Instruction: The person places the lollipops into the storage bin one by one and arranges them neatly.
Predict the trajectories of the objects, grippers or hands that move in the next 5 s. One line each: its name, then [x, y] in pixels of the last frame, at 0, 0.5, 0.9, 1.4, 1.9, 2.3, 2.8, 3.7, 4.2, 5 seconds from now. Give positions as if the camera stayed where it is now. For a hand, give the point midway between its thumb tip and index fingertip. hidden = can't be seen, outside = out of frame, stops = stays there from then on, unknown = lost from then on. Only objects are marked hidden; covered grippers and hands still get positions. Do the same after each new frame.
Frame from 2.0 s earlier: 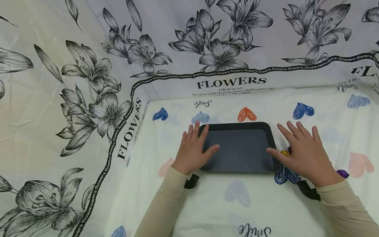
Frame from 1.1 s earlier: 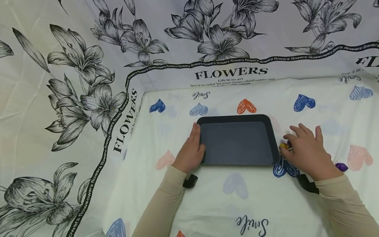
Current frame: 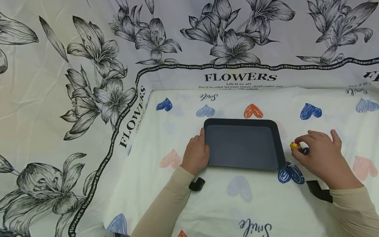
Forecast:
golden-yellow lollipop: [294, 146] [266, 137] [245, 135] [224, 132] [212, 131] stops
right hand: [292, 148] [264, 137] [242, 134] [221, 131] [209, 130] [207, 129] [207, 128] [227, 125] [259, 124] [294, 139]

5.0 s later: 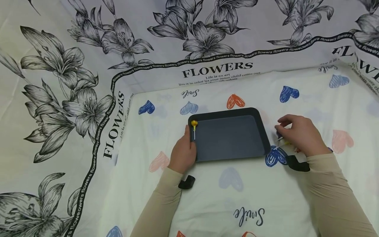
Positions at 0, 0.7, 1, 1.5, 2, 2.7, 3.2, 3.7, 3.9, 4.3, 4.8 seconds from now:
dark purple lollipop: [279, 134] [280, 133] [279, 132] [277, 130] [270, 123] [243, 119] [223, 119] [210, 122] [206, 122] [200, 123] [199, 123]
right hand: [274, 124] [276, 133] [276, 133] [274, 128] [266, 121] [238, 117] [219, 118] [205, 120] [201, 121] [196, 122] [195, 122]

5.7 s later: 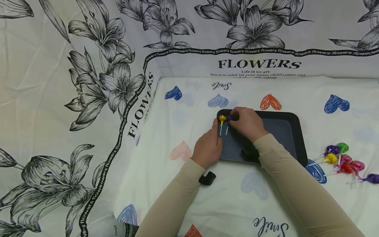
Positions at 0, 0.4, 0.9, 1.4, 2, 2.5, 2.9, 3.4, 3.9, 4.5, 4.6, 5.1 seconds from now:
purple lollipop: [332, 150] [332, 150] [332, 150] [332, 150] [332, 150] [332, 150] [332, 150] [332, 150] [334, 144] [328, 144] [328, 143] [324, 141]
right hand: [227, 118] [233, 118] [250, 118] [272, 119] [293, 122] [312, 129] [323, 137] [333, 145] [330, 146] [327, 144] [326, 144] [324, 141]

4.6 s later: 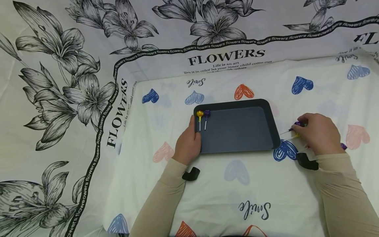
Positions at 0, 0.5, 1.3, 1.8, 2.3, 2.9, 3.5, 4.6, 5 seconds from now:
purple lollipop: [298, 124] [294, 123] [292, 121] [289, 116] [282, 110] [263, 110] [247, 111] [226, 111] [221, 112]
right hand: [294, 126] [291, 123] [289, 120] [286, 114] [279, 107] [260, 107] [244, 109] [223, 109] [218, 110]

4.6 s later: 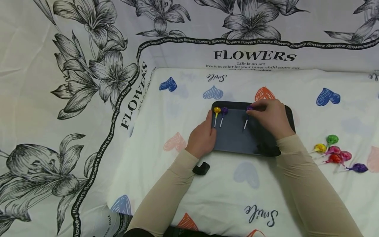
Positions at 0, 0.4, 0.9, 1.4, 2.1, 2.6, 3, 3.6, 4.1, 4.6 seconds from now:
purple lollipop: [249, 111] [244, 112] [237, 111] [234, 112] [233, 112] [232, 112] [232, 112] [233, 114] stops
right hand: [246, 109] [240, 109] [234, 110] [231, 111] [230, 111] [230, 111] [229, 110] [237, 108] [249, 108] [267, 112]

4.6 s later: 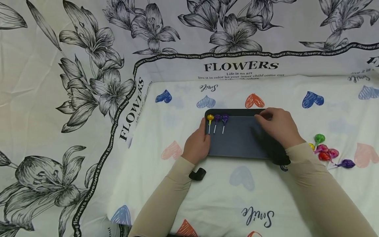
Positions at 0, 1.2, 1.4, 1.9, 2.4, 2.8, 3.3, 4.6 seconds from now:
bright yellow lollipop: [312, 147] [312, 147] [312, 147] [312, 147] [308, 145] [307, 145] [306, 145] [281, 123]
right hand: [254, 116] [290, 124] [299, 127] [308, 139] [305, 145] [303, 145] [304, 144] [279, 120]

